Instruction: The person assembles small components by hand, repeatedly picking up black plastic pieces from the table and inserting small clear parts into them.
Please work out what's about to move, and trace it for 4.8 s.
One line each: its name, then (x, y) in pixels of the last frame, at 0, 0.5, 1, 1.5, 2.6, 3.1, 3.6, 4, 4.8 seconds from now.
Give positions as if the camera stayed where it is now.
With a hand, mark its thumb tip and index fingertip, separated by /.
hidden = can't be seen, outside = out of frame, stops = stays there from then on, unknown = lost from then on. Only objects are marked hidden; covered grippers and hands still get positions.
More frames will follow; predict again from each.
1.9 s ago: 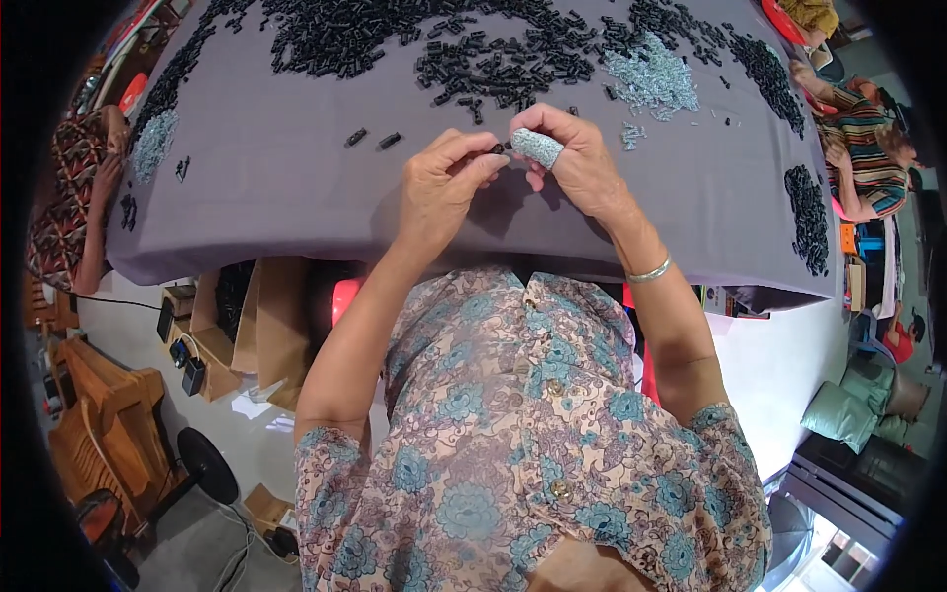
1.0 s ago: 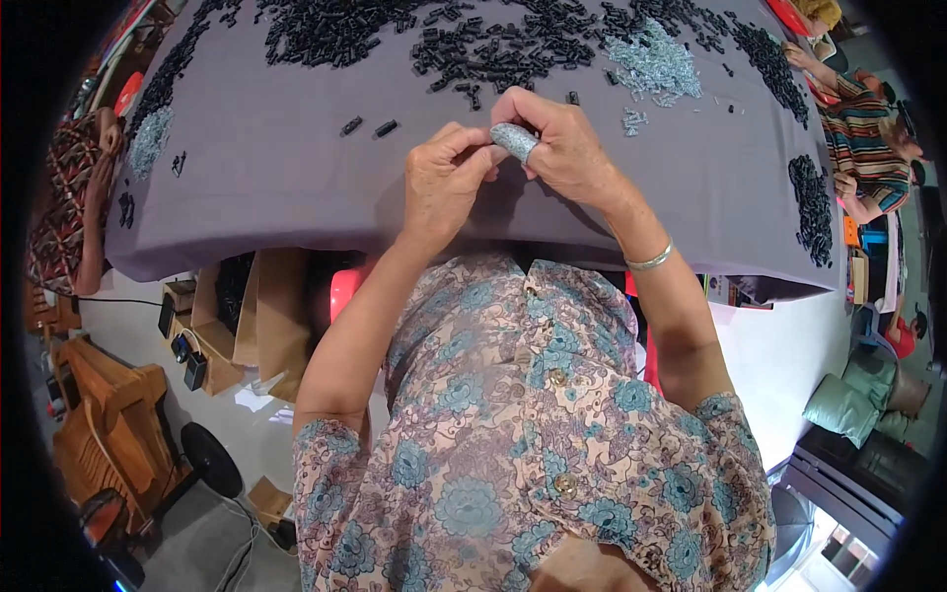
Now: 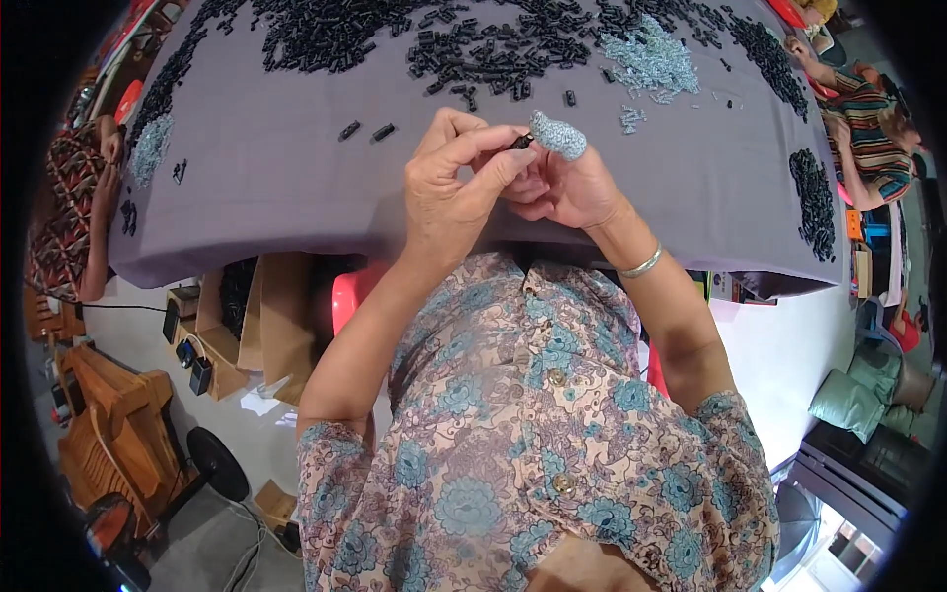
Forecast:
black plastic tube piece: (521, 142) (520, 134) (513, 148) (516, 151) (343, 117) (346, 123) (349, 131) stops
black plastic tube piece: (570, 98) (570, 98) (570, 98) (570, 98) (570, 98) (535, 107) (497, 136) (487, 141) (430, 112)
left hand: (523, 162)/(518, 134) (526, 163)/(512, 131) (518, 160)/(505, 142) (516, 161)/(516, 142) (343, 122)/(338, 115) (350, 114)/(342, 97) (497, 148)/(493, 129) (486, 150)/(485, 132) (434, 119)/(433, 112)
right hand: (543, 114)/(526, 176) (548, 101)/(524, 156) (531, 119)/(494, 169) (528, 124)/(528, 175) (592, 87)/(586, 69) (546, 106)/(542, 95) (509, 130)/(504, 120) (533, 116)/(522, 114) (476, 110)/(487, 103)

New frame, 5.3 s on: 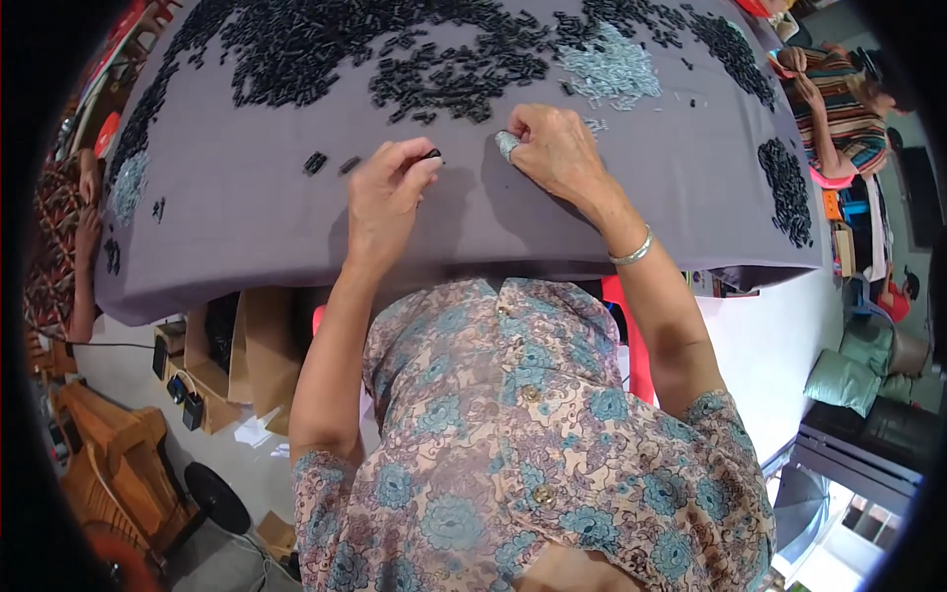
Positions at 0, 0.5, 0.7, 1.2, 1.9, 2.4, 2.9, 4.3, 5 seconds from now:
small black plastic plug: hidden (513, 133) (513, 133) (513, 133) (513, 133) hidden hidden hidden (460, 147)
right hand: (511, 141)/(522, 135) (577, 130)/(582, 125) (561, 91)/(563, 86) (581, 117)/(576, 108) (545, 108)/(547, 106) (468, 111)/(469, 112) (439, 144)/(438, 141) (499, 139)/(500, 135) (468, 133)/(464, 141)

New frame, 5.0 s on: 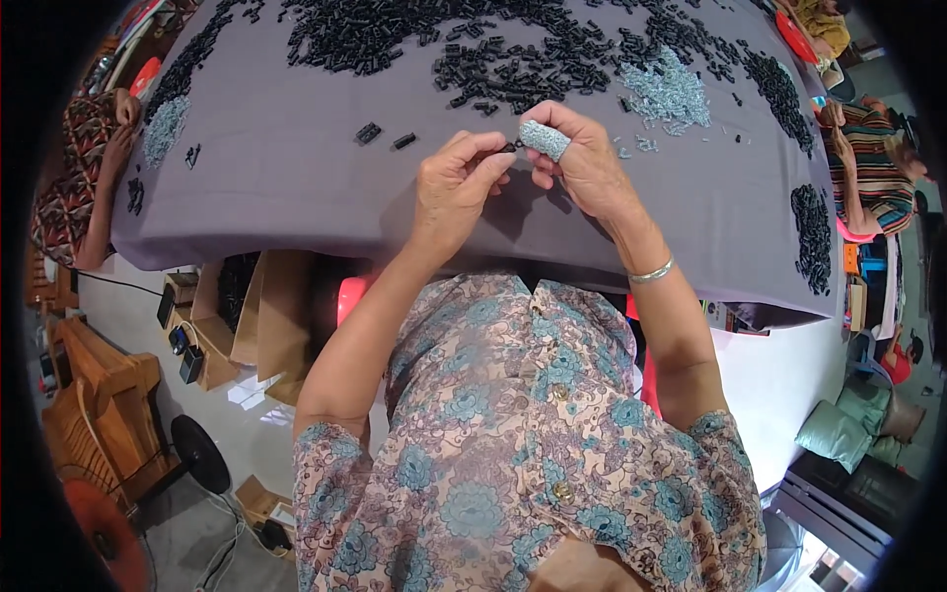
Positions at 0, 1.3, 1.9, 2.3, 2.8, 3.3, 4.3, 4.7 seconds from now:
black plastic tube piece: (506, 148) hidden (536, 154) (538, 164) (528, 205) (531, 203) (540, 180) (531, 167)
small black plastic plug: (518, 144) hidden (543, 147) hidden hidden hidden hidden (541, 161)
left hand: (507, 158)/(508, 145) (517, 172)/(524, 172) (529, 169)/(531, 151) (536, 177)/(540, 149) (567, 218)/(565, 172) (564, 211)/(557, 169) (549, 200)/(538, 161) (534, 179)/(532, 162)
right hand: (528, 131)/(523, 138) (517, 155)/(523, 135) (569, 112)/(546, 180) (550, 138)/(548, 185) (553, 167)/(521, 201) (551, 173)/(535, 205) (559, 153)/(543, 194) (558, 141)/(536, 185)

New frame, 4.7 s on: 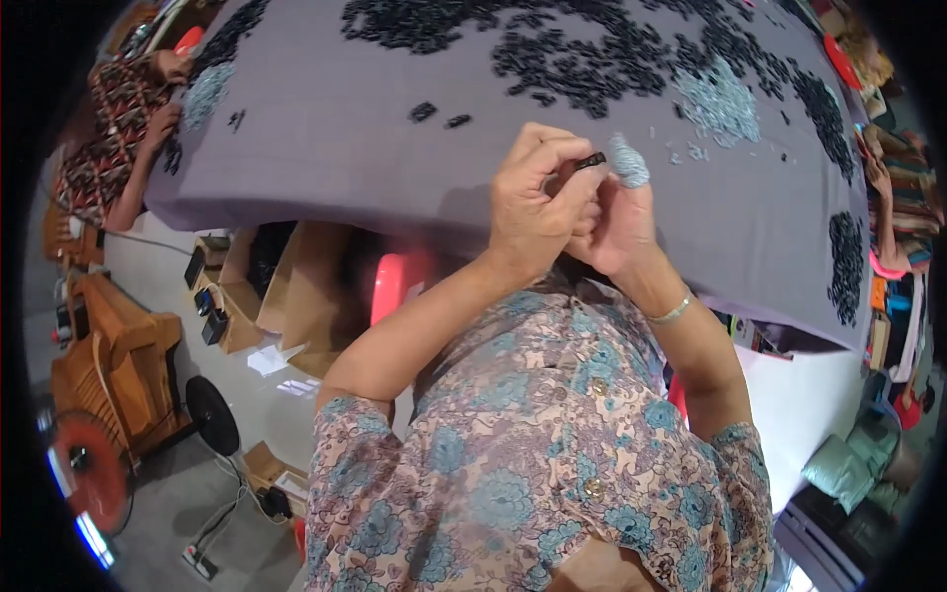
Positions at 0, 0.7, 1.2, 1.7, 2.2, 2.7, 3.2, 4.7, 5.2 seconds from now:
black plastic tube piece: (589, 161) (401, 103) (405, 104) stops
black plastic tube piece: hidden hidden hidden hidden (545, 118) (552, 130) (561, 136) (575, 155) (573, 153)
left hand: (590, 173)/(589, 157) (409, 102)/(401, 92) (467, 100)/(472, 85) (485, 110)/(487, 92) (536, 129)/(536, 102) (536, 123)/(538, 117) (556, 145)/(562, 130) (574, 165)/(576, 151) (576, 163)/(581, 149)
right hand: (615, 139)/(591, 180) (664, 112)/(665, 131) (599, 108)/(591, 99) (533, 105)/(506, 85) (566, 130)/(557, 81) (573, 144)/(574, 125) (575, 146)/(579, 135) (607, 134)/(605, 136) (587, 146)/(585, 146)

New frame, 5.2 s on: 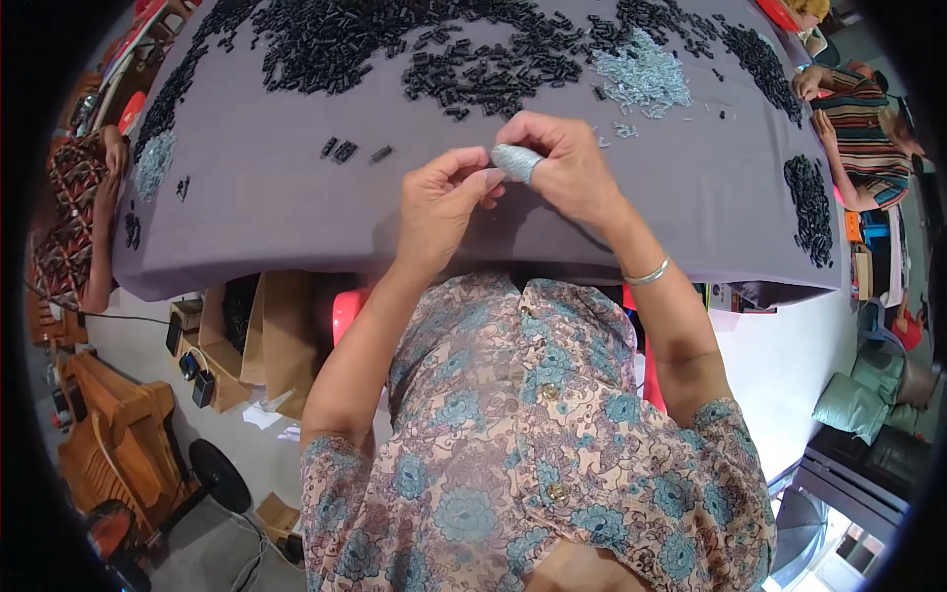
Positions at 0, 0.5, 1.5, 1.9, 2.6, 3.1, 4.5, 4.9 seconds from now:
black plastic tube piece: (490, 161) (471, 156) (474, 156) (475, 158) (479, 157) hidden (477, 153) (480, 154)
small black plastic plug: hidden hidden hidden hidden hidden hidden (493, 127) (490, 149)
left hand: (494, 171)/(497, 156) (471, 163)/(474, 149) stops
right hand: (500, 152)/(498, 152) (516, 139)/(511, 128) (530, 125)/(528, 113) (612, 86)/(610, 82) (533, 105)/(518, 94) (519, 104)/(508, 94) (501, 130)/(502, 127) (499, 145)/(495, 145)

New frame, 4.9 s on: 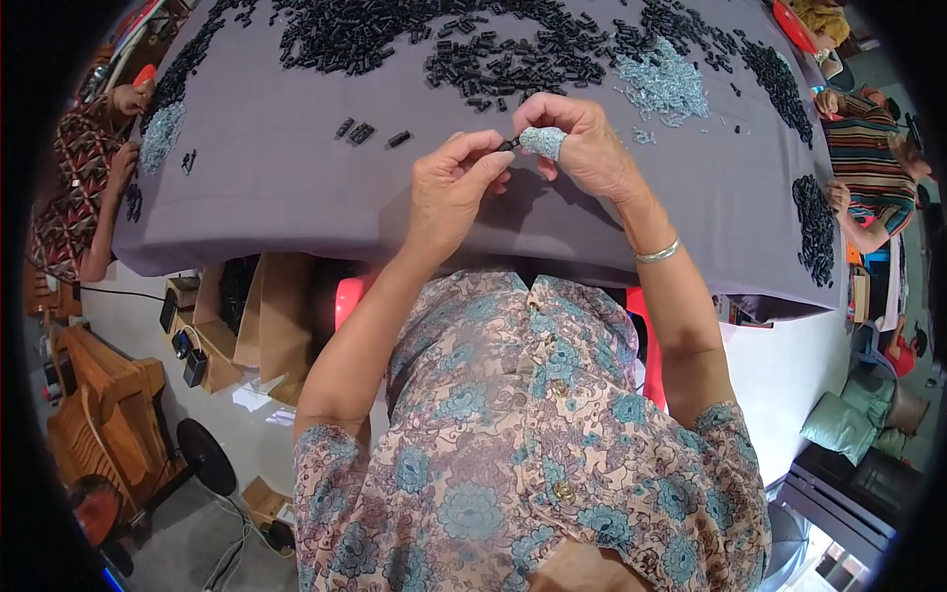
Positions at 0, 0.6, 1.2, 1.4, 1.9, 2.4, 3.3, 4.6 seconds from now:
black plastic tube piece: (503, 147) (506, 152) (505, 149) (506, 148) (513, 144) (497, 165) (506, 160) (428, 152)
left hand: (504, 155)/(505, 139) (504, 159)/(510, 152) (507, 156)/(512, 144) (504, 156)/(509, 145) (514, 161)/(514, 141) (462, 126)/(513, 123) (491, 155)/(505, 150) (453, 137)/(451, 120)
right hand: (524, 138)/(520, 139) (513, 141)/(513, 140) (518, 142)/(515, 145) (526, 140)/(513, 139) (525, 121)/(521, 171) (512, 126)/(522, 187) (516, 129)/(529, 188) (518, 102)/(505, 90)

